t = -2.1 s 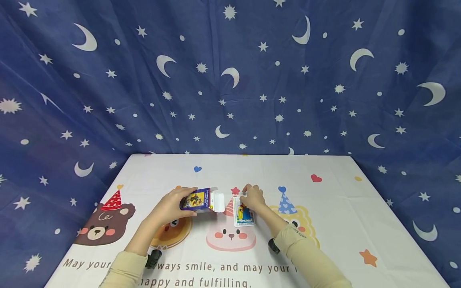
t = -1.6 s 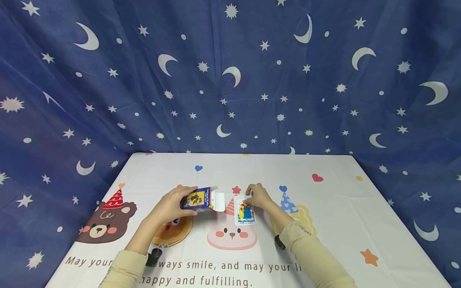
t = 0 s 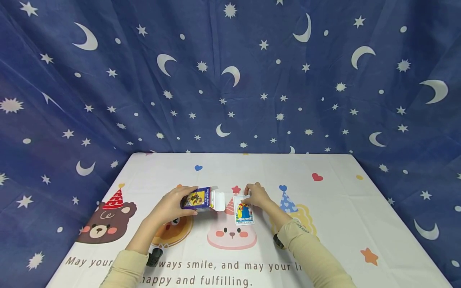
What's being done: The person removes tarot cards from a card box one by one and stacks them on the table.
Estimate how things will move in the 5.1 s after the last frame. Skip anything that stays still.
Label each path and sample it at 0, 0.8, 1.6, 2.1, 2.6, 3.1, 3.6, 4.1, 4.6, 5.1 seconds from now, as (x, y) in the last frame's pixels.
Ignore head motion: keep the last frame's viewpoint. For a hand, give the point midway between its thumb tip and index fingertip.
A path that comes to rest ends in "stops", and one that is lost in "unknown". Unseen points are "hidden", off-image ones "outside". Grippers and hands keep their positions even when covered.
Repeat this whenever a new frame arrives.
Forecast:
purple tarot card box: (197, 198) (197, 199) (197, 198) (198, 199) (201, 198) (204, 196) (206, 194) stops
right hand: (243, 199) (243, 199) (246, 193) (249, 186) (244, 184) (238, 185) (233, 189) (230, 190) (226, 193) (225, 198)

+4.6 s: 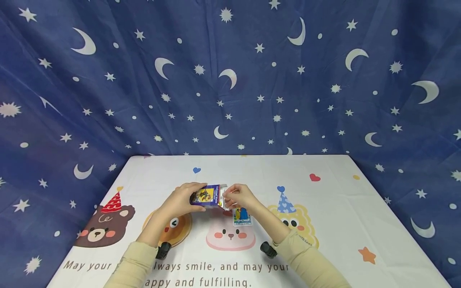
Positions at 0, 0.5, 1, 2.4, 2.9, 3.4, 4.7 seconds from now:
purple tarot card box: (206, 195) (206, 195) (206, 196) (196, 197) stops
tarot card with craftsman and yellow coins: hidden (223, 197) (223, 197) (229, 195) (232, 197) (244, 207) (242, 209)
left hand: (205, 197) (206, 197) (205, 198) (196, 198) stops
right hand: (224, 195) (223, 199) (225, 200) (244, 195) stops

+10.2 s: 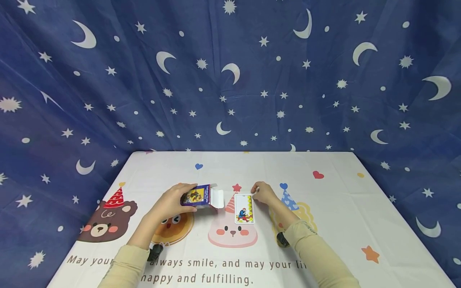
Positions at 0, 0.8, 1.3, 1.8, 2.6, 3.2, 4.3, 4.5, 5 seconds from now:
purple tarot card box: (197, 195) (197, 195) (197, 195) (202, 195) (206, 193) (208, 192) stops
right hand: (253, 195) (253, 194) (253, 194) (249, 187) (236, 188) (230, 190) (226, 195) stops

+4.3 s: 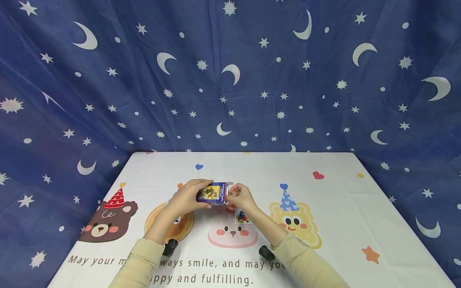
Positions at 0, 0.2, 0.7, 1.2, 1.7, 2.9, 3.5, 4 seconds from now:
purple tarot card box: (212, 192) (212, 193) (210, 193) (209, 194) (207, 197) (203, 198) (202, 197) hidden
tarot card with yellow rainbow: hidden (228, 191) (228, 193) (232, 194) (233, 194) (241, 189) (242, 189) (244, 198)
left hand: (212, 193) (211, 193) (210, 194) (210, 195) (207, 197) (203, 199) (202, 198) unknown
right hand: (226, 196) (226, 197) (229, 197) (233, 195) (240, 194) (249, 182) (250, 179) (250, 184)

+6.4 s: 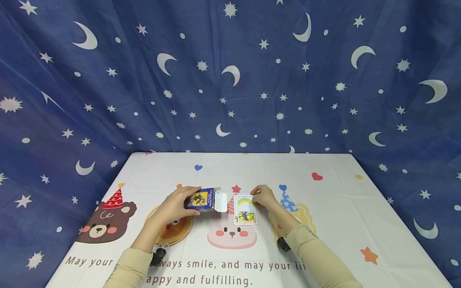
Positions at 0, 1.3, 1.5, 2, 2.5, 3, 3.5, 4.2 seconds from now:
right hand: (251, 198) (255, 211) (255, 212) (241, 195) (234, 196) (238, 194) (247, 198) (247, 200)

